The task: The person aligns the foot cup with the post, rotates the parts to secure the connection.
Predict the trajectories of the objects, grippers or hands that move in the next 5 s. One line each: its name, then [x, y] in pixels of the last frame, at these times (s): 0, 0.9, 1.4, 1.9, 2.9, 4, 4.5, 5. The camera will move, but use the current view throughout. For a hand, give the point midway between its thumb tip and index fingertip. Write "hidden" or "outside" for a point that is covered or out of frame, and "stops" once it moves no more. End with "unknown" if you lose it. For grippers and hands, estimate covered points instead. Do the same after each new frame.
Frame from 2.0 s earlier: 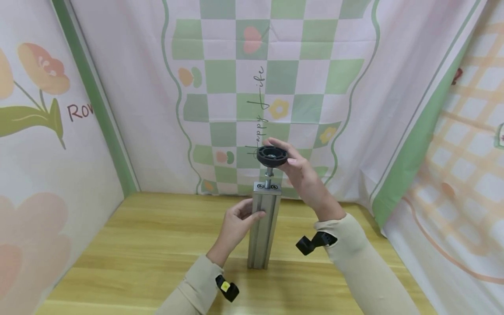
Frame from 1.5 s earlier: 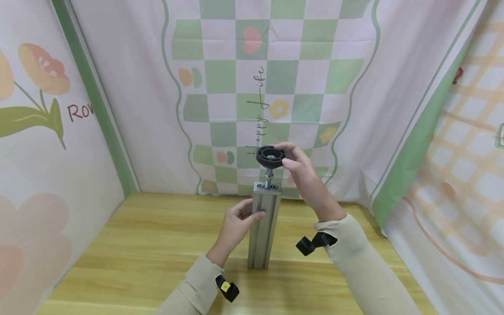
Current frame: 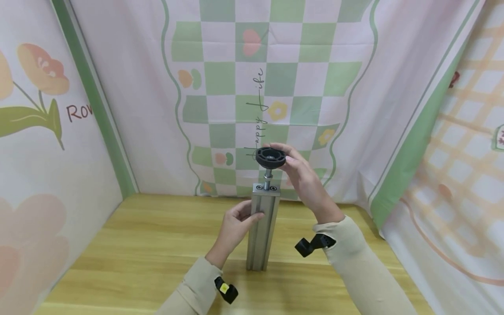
right hand: [288, 151] [287, 162] [290, 149] [289, 152] [286, 162] [291, 155] [289, 162] [290, 151]

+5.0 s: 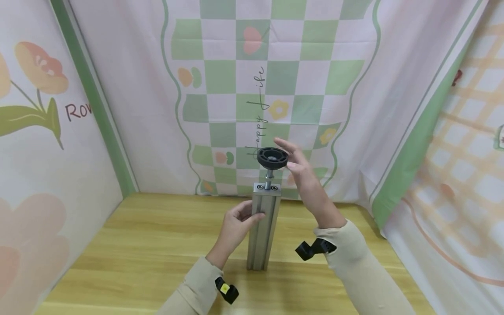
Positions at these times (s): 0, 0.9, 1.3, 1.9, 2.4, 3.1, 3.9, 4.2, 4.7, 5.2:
right hand: [292, 151] [291, 154] [291, 160] [287, 155] [289, 150] [290, 157] [292, 150] [289, 151] [289, 155] [288, 163]

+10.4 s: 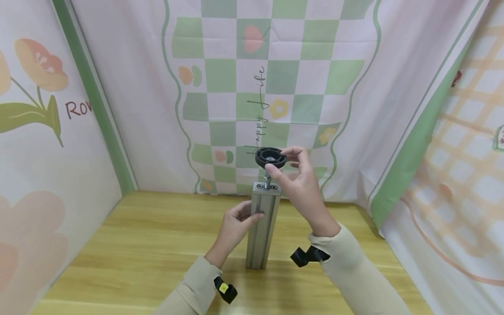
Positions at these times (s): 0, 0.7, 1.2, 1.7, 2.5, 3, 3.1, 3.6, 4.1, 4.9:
right hand: [285, 160] [288, 145] [285, 150] [286, 159] [287, 146] [289, 148] [289, 150] [283, 162] [288, 149] [287, 150]

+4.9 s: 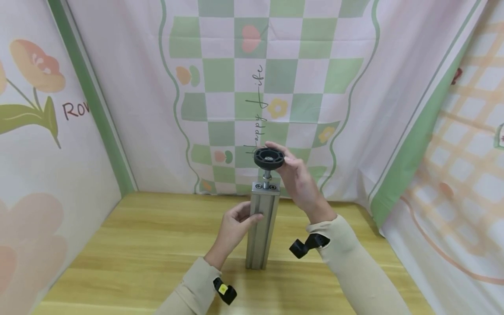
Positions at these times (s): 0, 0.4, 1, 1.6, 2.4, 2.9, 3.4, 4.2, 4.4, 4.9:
right hand: [285, 149] [288, 158] [287, 153] [286, 148] [286, 161] [283, 155] [287, 148] [288, 162] [284, 163] [289, 149]

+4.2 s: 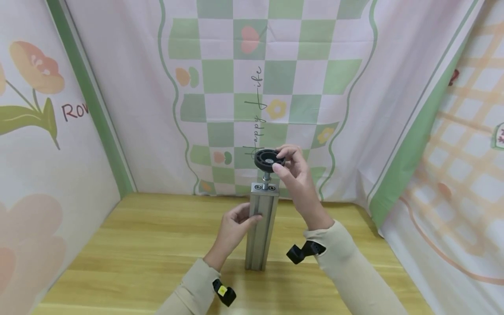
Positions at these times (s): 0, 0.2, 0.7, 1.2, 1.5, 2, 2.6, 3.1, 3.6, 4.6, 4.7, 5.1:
right hand: [286, 162] [283, 164] [287, 150] [286, 150] [287, 155] [283, 164] [286, 150] [284, 154] [286, 162] [287, 148] [286, 150] [288, 153]

